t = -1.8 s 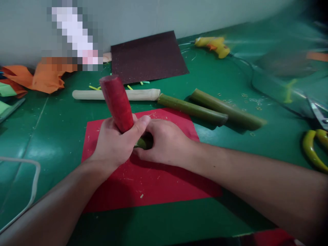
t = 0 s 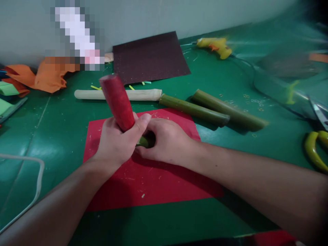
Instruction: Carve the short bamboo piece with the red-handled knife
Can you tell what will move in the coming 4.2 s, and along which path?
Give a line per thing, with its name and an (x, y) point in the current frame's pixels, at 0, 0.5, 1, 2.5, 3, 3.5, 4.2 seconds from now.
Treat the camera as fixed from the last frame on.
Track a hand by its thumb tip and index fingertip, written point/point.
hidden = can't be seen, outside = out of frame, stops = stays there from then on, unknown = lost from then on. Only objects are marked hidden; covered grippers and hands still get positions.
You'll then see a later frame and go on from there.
red-handled carving knife: (122, 112) (118, 110) (122, 112) (122, 109) (121, 110) (116, 108) (119, 111)
left hand: (145, 117)/(135, 135) (146, 115)/(140, 127) (146, 116)/(136, 135) (147, 110)/(137, 132) (146, 114)/(138, 131) (143, 111)/(134, 134) (145, 114)/(134, 136)

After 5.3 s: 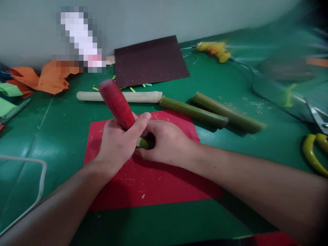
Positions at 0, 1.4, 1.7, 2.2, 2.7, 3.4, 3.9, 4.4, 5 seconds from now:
red-handled carving knife: (122, 112) (94, 99) (102, 102) (100, 124) (93, 136) (120, 148) (200, 126) (183, 129) (172, 103)
short green bamboo piece: (142, 143) (135, 141) (137, 136) (131, 143) (129, 148) (139, 145) (144, 143) (145, 136) (148, 136)
left hand: (146, 115)/(140, 130) (122, 91)/(130, 119) (131, 99)/(132, 102) (127, 112)/(129, 119) (117, 119)/(118, 115) (139, 138)/(129, 113) (152, 153)/(144, 139) (145, 138)/(144, 133) (150, 139)/(146, 134)
right hand: (140, 149)/(146, 142) (147, 142)/(146, 136) (140, 139)/(144, 122) (151, 122)/(148, 117) (139, 137)/(135, 123) (131, 146)/(119, 131) (153, 112)/(164, 117) (148, 125)/(149, 124) (146, 113)/(150, 121)

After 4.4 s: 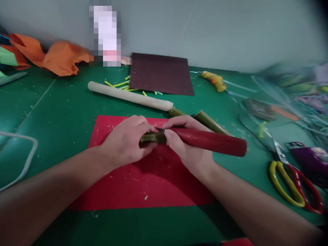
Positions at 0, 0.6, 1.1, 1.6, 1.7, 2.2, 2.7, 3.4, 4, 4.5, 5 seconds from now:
red-handled carving knife: (201, 139) (193, 115) (189, 111) (175, 103) (174, 104) (181, 107) (185, 108) (180, 108) (182, 107) (183, 109) (185, 111)
right hand: (166, 129)/(168, 129) (164, 119)/(166, 127) (162, 115)/(165, 122) (156, 115)/(165, 118) (157, 114)/(167, 118) (159, 116)/(163, 124) (161, 116)/(165, 124) (158, 119)/(164, 127) (158, 120)/(163, 129) (158, 117)/(163, 126) (160, 117)/(164, 124)

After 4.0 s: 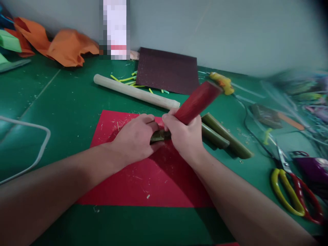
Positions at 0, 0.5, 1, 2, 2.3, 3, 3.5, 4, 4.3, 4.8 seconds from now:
red-handled carving knife: (192, 108) (193, 109) (195, 112) (199, 112) (194, 112) (195, 114) (195, 114) (197, 112) (199, 115) (201, 116)

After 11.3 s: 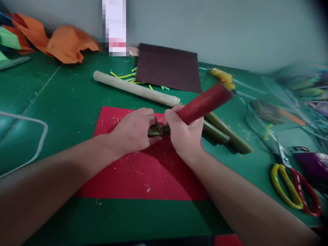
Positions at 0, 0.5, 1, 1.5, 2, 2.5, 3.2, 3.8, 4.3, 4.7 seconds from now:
red-handled carving knife: (196, 109) (193, 108) (190, 106) (195, 108) (195, 108) (197, 108) (195, 106) (196, 110) (196, 110) (199, 109)

